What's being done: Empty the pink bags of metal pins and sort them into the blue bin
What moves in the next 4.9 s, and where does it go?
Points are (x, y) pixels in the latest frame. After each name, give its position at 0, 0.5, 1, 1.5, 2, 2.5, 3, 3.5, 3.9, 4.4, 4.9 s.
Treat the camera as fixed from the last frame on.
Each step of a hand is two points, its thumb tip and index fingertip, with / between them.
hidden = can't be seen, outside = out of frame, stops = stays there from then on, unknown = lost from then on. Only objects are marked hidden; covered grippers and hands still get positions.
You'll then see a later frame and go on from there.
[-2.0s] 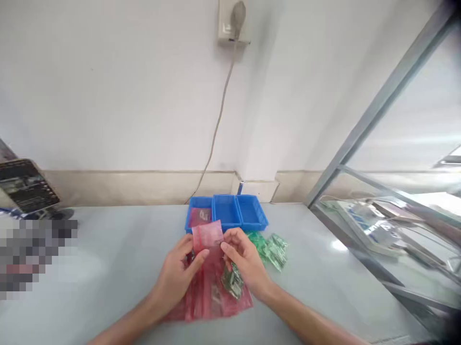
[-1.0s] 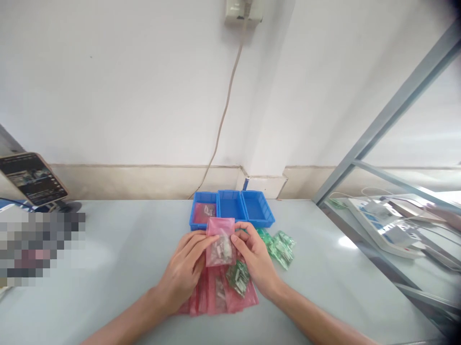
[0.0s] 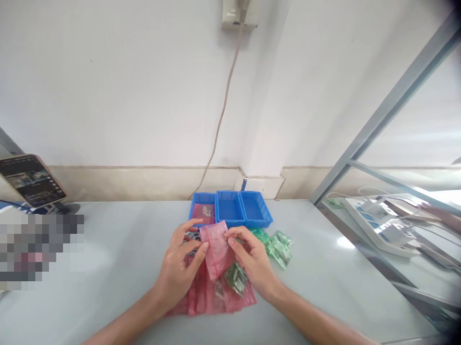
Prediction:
pink bag of metal pins: (217, 248) (224, 243) (224, 233) (217, 238) (209, 245) (215, 252) (218, 236) (203, 211) stops
left hand: (204, 244)/(206, 254) (205, 249)/(217, 242) (208, 254)/(218, 245) (200, 253)/(213, 240) (202, 242)/(201, 235) (202, 237)/(212, 244) (211, 244)/(205, 221) (200, 210)/(203, 207) (202, 210)/(207, 209) (203, 214)/(206, 214) (202, 225)/(208, 220)
right hand: (229, 236)/(227, 237) (235, 238)/(228, 237) (233, 230)/(232, 240) (227, 235)/(229, 247) (224, 241)/(218, 232) (226, 244)/(221, 243) (227, 236)/(227, 246) (238, 229)/(233, 230) (237, 227)/(233, 229) (236, 232)/(231, 237) (231, 265)/(227, 266)

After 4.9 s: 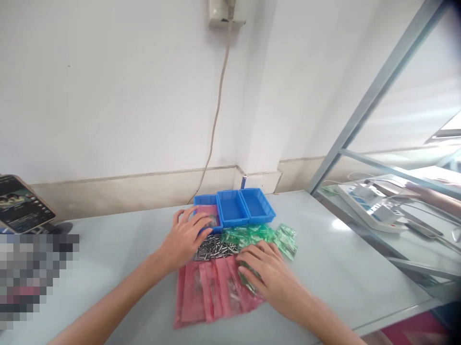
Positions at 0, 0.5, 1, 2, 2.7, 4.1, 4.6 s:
pink bag of metal pins: (247, 293) (247, 293) (247, 293) (246, 288) (245, 282) (247, 276) (246, 267)
small green plastic bag: (249, 278) (254, 272) (252, 261) hidden hidden hidden (265, 277)
left hand: (208, 229)/(213, 223) (214, 297)/(223, 274) (215, 299)/(223, 277) (224, 283)/(226, 278) (229, 270)/(227, 274) (228, 272)/(224, 270) (225, 270)/(223, 272)
right hand: (242, 265)/(238, 267) (251, 281)/(244, 259) (272, 264)/(249, 252) (251, 275)/(245, 273) (249, 275)/(238, 257) (241, 265)/(239, 256) (246, 257)/(237, 243)

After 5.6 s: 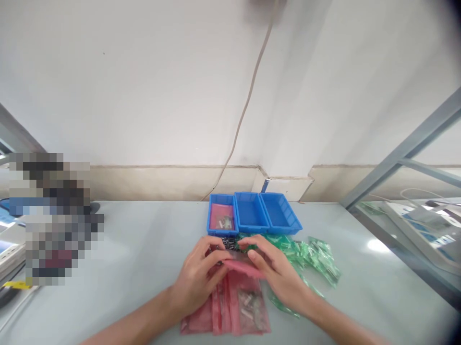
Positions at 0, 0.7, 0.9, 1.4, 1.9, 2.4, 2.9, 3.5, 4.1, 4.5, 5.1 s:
pink bag of metal pins: (243, 267) (237, 253) (238, 255) (236, 254) (238, 255) (244, 259) (245, 264) (242, 265) (245, 250) (243, 259) (243, 263)
left hand: (225, 260)/(232, 259) (228, 259)/(233, 255) (229, 261)/(233, 258) (229, 260)/(233, 258) (229, 260)/(232, 259) (230, 261)/(233, 260) (227, 265)/(240, 257) (232, 267)/(233, 270) (221, 263)/(239, 252) (218, 261)/(239, 248) (228, 260)/(236, 258)
right hand: (249, 250)/(238, 246) (247, 256)/(240, 252) (251, 256)/(245, 256) (250, 253)/(247, 258) (252, 254)/(250, 259) (255, 254)/(257, 266) (254, 255)/(255, 242) (254, 252)/(257, 258) (254, 251)/(250, 255) (254, 255)/(255, 264) (252, 261)/(249, 258)

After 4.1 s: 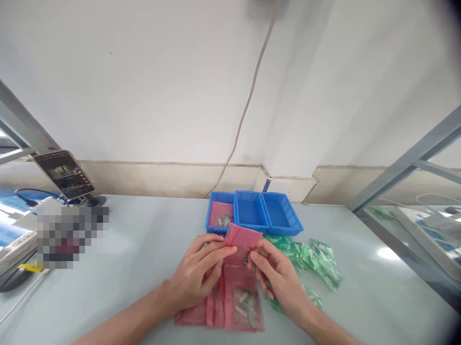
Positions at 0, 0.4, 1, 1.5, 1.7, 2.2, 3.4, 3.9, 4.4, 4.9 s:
pink bag of metal pins: (241, 247) (239, 256) (239, 261) (242, 263) (247, 260) (238, 254) (225, 210) (223, 215) stops
left hand: (217, 259)/(235, 249) (215, 257)/(235, 245) (224, 256)/(233, 255) (233, 276)/(228, 275) (226, 268)/(238, 265) (218, 250)/(234, 243) (224, 208)/(224, 192) (217, 215)/(220, 205) (213, 221)/(218, 211) (223, 211)/(225, 204)
right hand: (251, 250)/(247, 253) (250, 253)/(251, 262) (248, 259)/(246, 256) (254, 247)/(255, 245) (258, 244)/(251, 250) (255, 246)/(252, 234) (263, 240)/(257, 239) (261, 241)/(256, 238) (258, 242)/(253, 240) (242, 260)/(242, 265)

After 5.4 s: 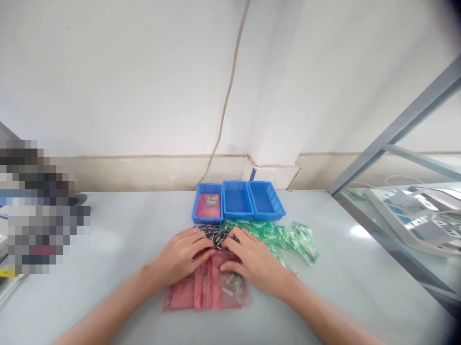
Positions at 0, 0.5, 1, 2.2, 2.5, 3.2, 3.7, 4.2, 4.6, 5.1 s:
pink bag of metal pins: (231, 282) (230, 279) (232, 262) (222, 239) (223, 236) (215, 241) (212, 245) (211, 245) (215, 244) (217, 244)
left hand: (213, 249)/(213, 250) (212, 247)/(214, 245) (213, 249)/(219, 238) (209, 237)/(213, 233) (206, 239)/(207, 216) (196, 241)/(214, 228) (203, 241)/(214, 229) stops
right hand: (222, 266)/(226, 255) (229, 248)/(224, 247) (239, 239)/(224, 241) (236, 231)/(241, 219) (239, 229)/(245, 226) (234, 236)/(226, 233) (232, 236)/(223, 239) (228, 239)/(221, 240) (232, 241)/(221, 238) (234, 239)/(223, 237)

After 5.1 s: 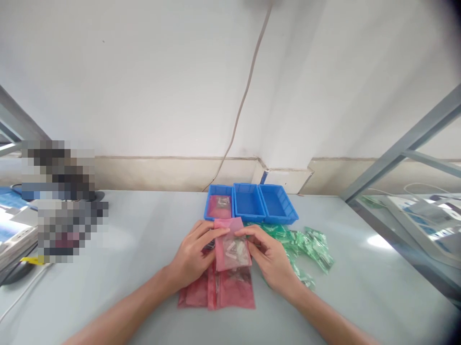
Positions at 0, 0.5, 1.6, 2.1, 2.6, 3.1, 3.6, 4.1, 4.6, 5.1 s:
pink bag of metal pins: (232, 244) (234, 244) (235, 237) (235, 235) (235, 233) (235, 235) (241, 244) (214, 206) (221, 202) (222, 205)
left hand: (216, 241)/(230, 231) (220, 242)/(230, 233) (223, 242)/(231, 235) (223, 242)/(231, 236) (223, 241)/(229, 241) (222, 238)/(223, 251) (222, 243)/(228, 251) (210, 216)/(212, 208) (215, 212)/(220, 207) (215, 205)/(221, 205)
right hand: (248, 240)/(236, 238) (244, 239)/(236, 237) (244, 240)/(237, 235) (244, 239)/(238, 236) (244, 238)/(236, 240) (244, 236)/(239, 240) (248, 228)/(244, 228) (256, 223)/(244, 219) (255, 225)/(244, 225) (254, 225)/(244, 227)

